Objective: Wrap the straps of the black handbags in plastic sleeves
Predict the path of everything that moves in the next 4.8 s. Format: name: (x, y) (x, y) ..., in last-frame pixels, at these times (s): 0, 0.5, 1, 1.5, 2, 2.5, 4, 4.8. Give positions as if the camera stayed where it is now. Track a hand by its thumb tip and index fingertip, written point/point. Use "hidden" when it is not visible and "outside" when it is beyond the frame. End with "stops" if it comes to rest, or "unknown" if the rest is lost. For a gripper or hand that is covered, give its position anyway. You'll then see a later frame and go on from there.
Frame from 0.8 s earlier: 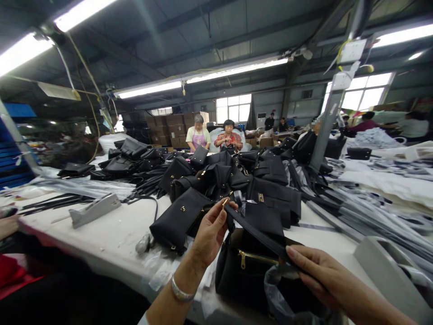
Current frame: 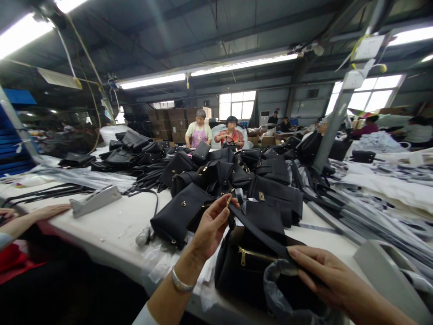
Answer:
black handbag with buckled strap: (260, 274) (265, 277) (269, 289) (266, 288) (271, 281) (280, 281) (270, 286) (268, 284)
long clear plastic sleeve: (279, 291) (287, 291) (310, 309) (312, 307) (297, 249) (297, 245) (278, 252) (286, 252)
left hand: (229, 209)/(230, 197) (263, 234)/(263, 219) (282, 242)/(285, 230) (288, 240)/(289, 235) (278, 238)/(277, 224) (271, 237)/(274, 225) (279, 235)/(268, 214) (260, 241)/(256, 226)
right hand: (285, 249)/(293, 275) (273, 227)/(267, 232) (287, 186)/(272, 196) (271, 208)/(264, 212) (365, 164)/(365, 163) (295, 220)/(286, 215) (278, 230)/(269, 225) (306, 200)/(301, 204)

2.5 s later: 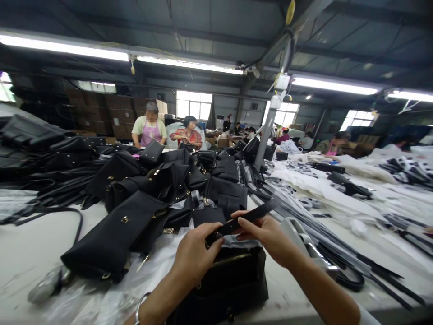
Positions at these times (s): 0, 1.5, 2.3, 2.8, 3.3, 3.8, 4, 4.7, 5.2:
black handbag with buckled strap: (227, 282) (217, 292) (214, 294) (211, 296) (214, 299) (215, 298) (213, 298) (209, 292) (215, 292)
long clear plastic sleeve: (240, 242) (225, 254) (231, 254) (224, 259) (226, 264) (215, 266) (215, 266) (210, 268) (218, 262)
left hand: (221, 239)/(224, 226) (227, 236)/(219, 217) (209, 248)/(206, 233) (201, 246)/(199, 231) (214, 258)/(211, 240) (196, 258)/(194, 239) (191, 260)/(191, 243) (143, 242)/(153, 238) (122, 256)/(126, 259)
right hand: (238, 220)/(232, 216) (225, 233)/(218, 229) (245, 202)/(243, 206) (252, 207)/(251, 217) (221, 244)/(237, 257) (207, 250)/(203, 236) (207, 244)/(205, 233) (210, 246)/(206, 236) (213, 243)/(210, 232)

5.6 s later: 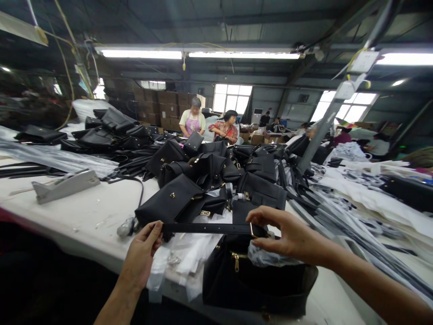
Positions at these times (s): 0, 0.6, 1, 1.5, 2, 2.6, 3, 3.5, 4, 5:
black handbag with buckled strap: (258, 280) (255, 287) (257, 290) (245, 296) (249, 291) (251, 289) (250, 290) (253, 292) (252, 287) (252, 280)
long clear plastic sleeve: (269, 256) (268, 259) (258, 265) (263, 281) (273, 275) (258, 270) (255, 271) (266, 274) (256, 271) (262, 276)
left hand: (165, 224)/(163, 225) (211, 246)/(212, 229) (235, 238)/(240, 229) (233, 246)/(234, 216) (233, 262)/(237, 245) (240, 258)/(237, 243) (241, 258)/(238, 243) (248, 269)/(244, 251) (243, 262)/(236, 245) (174, 269)/(173, 261)
right hand: (255, 241)/(248, 224) (257, 238)/(249, 226) (242, 237)/(235, 228) (250, 224)/(256, 241) (289, 208)/(289, 215) (247, 245)/(254, 252) (247, 246)/(257, 259) (248, 254)/(259, 269) (242, 246)/(248, 250) (238, 255)/(232, 244)

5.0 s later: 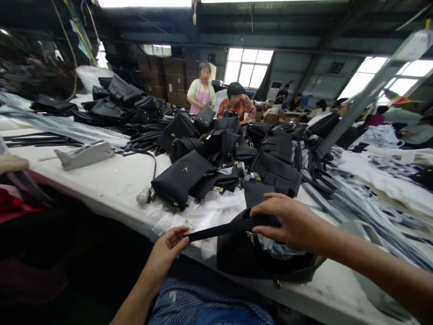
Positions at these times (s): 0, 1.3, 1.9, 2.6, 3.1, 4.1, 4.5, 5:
black handbag with buckled strap: (267, 251) (274, 246) (262, 245) (264, 247) (262, 243) (317, 265) (329, 288) (325, 292)
long clear plastic sleeve: (279, 249) (314, 243) (305, 242) (303, 243) (287, 249) (318, 209) (343, 213) (340, 212)
left hand: (191, 235)/(189, 228) (235, 230)/(236, 228) (234, 229)/(235, 226) (240, 233)/(239, 232) (259, 210)/(261, 208) (275, 204)/(270, 207) (299, 225)/(291, 235) (310, 237)/(289, 216)
right hand: (255, 229)/(250, 218) (240, 236)/(239, 231) (239, 235)/(241, 232) (244, 234)/(244, 233) (294, 247)/(288, 243) (309, 207)/(292, 202) (317, 219)/(293, 214) (334, 230)/(306, 215)

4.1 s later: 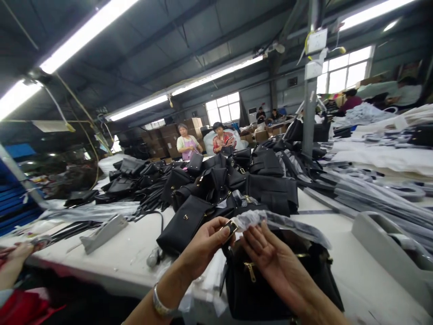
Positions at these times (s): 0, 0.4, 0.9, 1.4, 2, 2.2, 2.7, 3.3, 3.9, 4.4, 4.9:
black handbag with buckled strap: (279, 274) (277, 285) (278, 288) (279, 283) (286, 277) (288, 276) (290, 274) (289, 279) (285, 279) stops
long clear plastic sleeve: (271, 219) (270, 218) (272, 216) (268, 215) (270, 215) (269, 212) (269, 211) (261, 221) (251, 222) (251, 218) (255, 219)
left hand: (231, 228)/(234, 231) (245, 240)/(249, 251) (259, 248)/(249, 234) (246, 239)/(245, 231) (249, 234)/(250, 236) (247, 236)/(247, 240) (252, 240)/(257, 236) (233, 252)/(241, 253) (228, 274)/(232, 278) (240, 250)/(245, 239) (243, 264)/(248, 253)
right hand: (261, 221)/(253, 220) (252, 231)/(242, 232) (261, 236)/(252, 230) (249, 243)/(238, 234) (243, 254)/(235, 244) (243, 254)/(234, 244) (241, 258)/(232, 253) (236, 263)/(232, 239) (241, 268)/(236, 242) (241, 261)/(238, 263) (263, 251)/(253, 241)

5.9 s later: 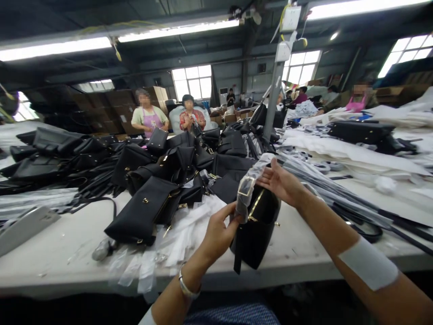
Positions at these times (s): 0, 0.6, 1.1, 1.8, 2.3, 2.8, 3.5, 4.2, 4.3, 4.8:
black handbag with buckled strap: (256, 221) (254, 215) (254, 215) (254, 215) (254, 215) (248, 215) (247, 213) (250, 215) stops
small clear plastic sleeve: hidden hidden (195, 207) (225, 272) (223, 276) (217, 289) (219, 289) stops
left hand: (241, 217)/(244, 203) (196, 215)/(198, 210) (196, 210)/(197, 211) (227, 270)/(226, 271) (223, 279)/(219, 282) (216, 295)/(214, 292) (220, 292)/(217, 291) stops
right hand: (269, 159)/(254, 168) (264, 247)/(258, 239) (251, 266)/(245, 262) (230, 265)/(228, 266) (238, 263)/(240, 255) (227, 258)/(231, 256) (226, 259)/(229, 255) (229, 261)/(233, 257) stops

